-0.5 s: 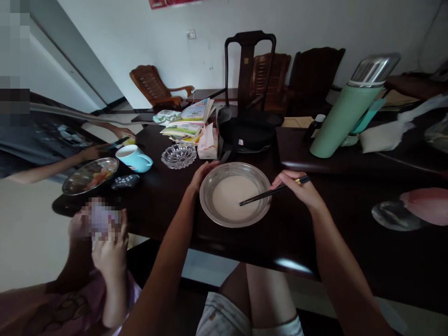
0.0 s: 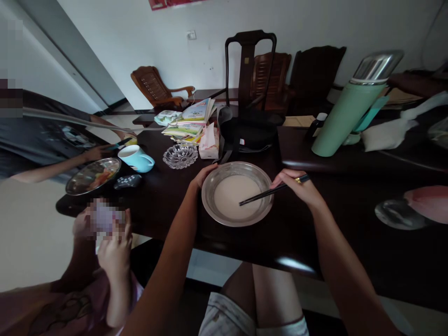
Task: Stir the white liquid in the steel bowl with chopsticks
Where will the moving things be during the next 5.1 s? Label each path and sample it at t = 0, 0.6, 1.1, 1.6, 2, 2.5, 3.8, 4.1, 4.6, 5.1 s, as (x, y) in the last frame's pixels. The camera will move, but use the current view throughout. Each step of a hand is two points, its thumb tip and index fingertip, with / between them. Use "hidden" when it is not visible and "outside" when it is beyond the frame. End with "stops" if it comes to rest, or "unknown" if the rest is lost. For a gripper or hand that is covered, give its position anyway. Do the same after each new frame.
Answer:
pair of black chopsticks: (273, 190) (263, 188) (262, 188) (264, 184) (264, 185) (265, 183) (266, 193) (277, 186) (276, 188) (272, 191)
left hand: (213, 161)/(222, 163) (217, 162)/(222, 162) (143, 206)/(160, 210) (100, 238)/(105, 219) (192, 184)/(200, 177) (105, 235)/(103, 214) (128, 240)/(148, 227) (101, 239)/(108, 221) (110, 234)/(136, 224) (123, 237)/(129, 222)
right hand: (278, 175)/(272, 185) (270, 180)/(265, 187) (269, 181)/(264, 188) (271, 178)/(267, 185) (272, 177)/(268, 185) (273, 177)/(268, 184) (273, 179)/(267, 187) (280, 173)/(274, 181) (280, 173)/(273, 184) (276, 175)/(271, 186)

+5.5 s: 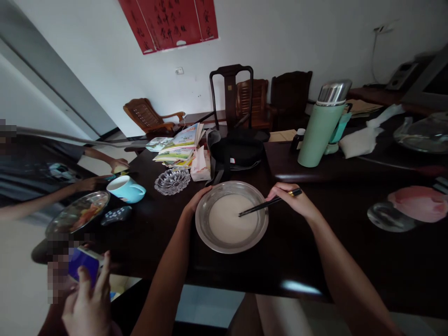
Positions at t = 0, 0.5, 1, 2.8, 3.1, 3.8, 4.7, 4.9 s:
pair of black chopsticks: (270, 203) (272, 202) (269, 209) (271, 204) (257, 206) (269, 210) (272, 205) (260, 212)
left hand: (95, 286)/(96, 265) (98, 300)/(107, 273) (108, 280)/(130, 272) (194, 206)/(204, 200) unknown
right hand: (271, 189)/(267, 198) (273, 187)/(269, 197) (269, 192)/(267, 204) (271, 191)/(267, 200) (263, 197)/(258, 205) (269, 193)/(264, 202) (272, 189)/(267, 199) (264, 197)/(260, 208)

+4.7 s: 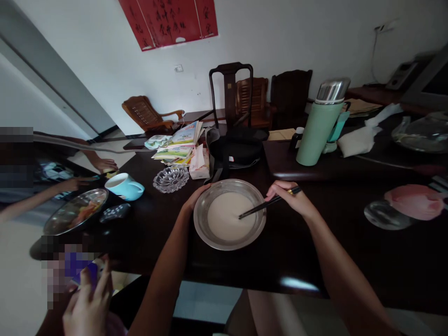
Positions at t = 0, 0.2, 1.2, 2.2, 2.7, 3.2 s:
pair of black chopsticks: (270, 203) (258, 210) (255, 206) (259, 202) (265, 201) (268, 202)
left hand: (90, 297)/(121, 265) (80, 299)/(95, 274) (75, 286)/(102, 254) (80, 286)/(99, 258) (91, 284)/(104, 260) (98, 280)/(116, 264)
right hand: (270, 186)/(265, 197) (262, 195)/(258, 205) (260, 196)/(256, 204) (263, 192)/(260, 202) (266, 189)/(262, 198) (268, 188)/(264, 197)

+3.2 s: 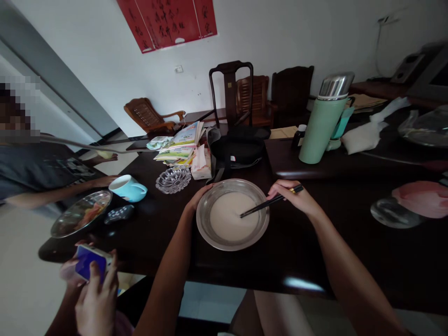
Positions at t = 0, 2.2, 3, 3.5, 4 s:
pair of black chopsticks: (271, 202) (266, 209) (261, 202) (263, 201) (268, 206)

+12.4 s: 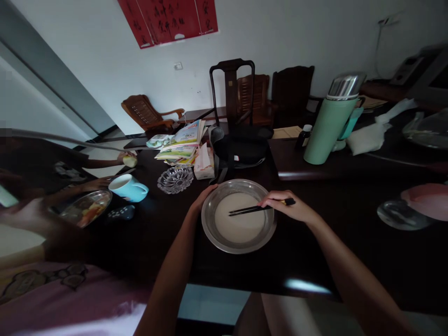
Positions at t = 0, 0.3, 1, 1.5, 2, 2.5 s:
pair of black chopsticks: (261, 207) (271, 207) (269, 201) (273, 202) (270, 202) (269, 202)
right hand: (268, 201)/(263, 207) (274, 195)/(268, 204) (273, 194)/(268, 201) (277, 190)/(272, 198) (276, 189)/(272, 197) (275, 186)/(272, 195)

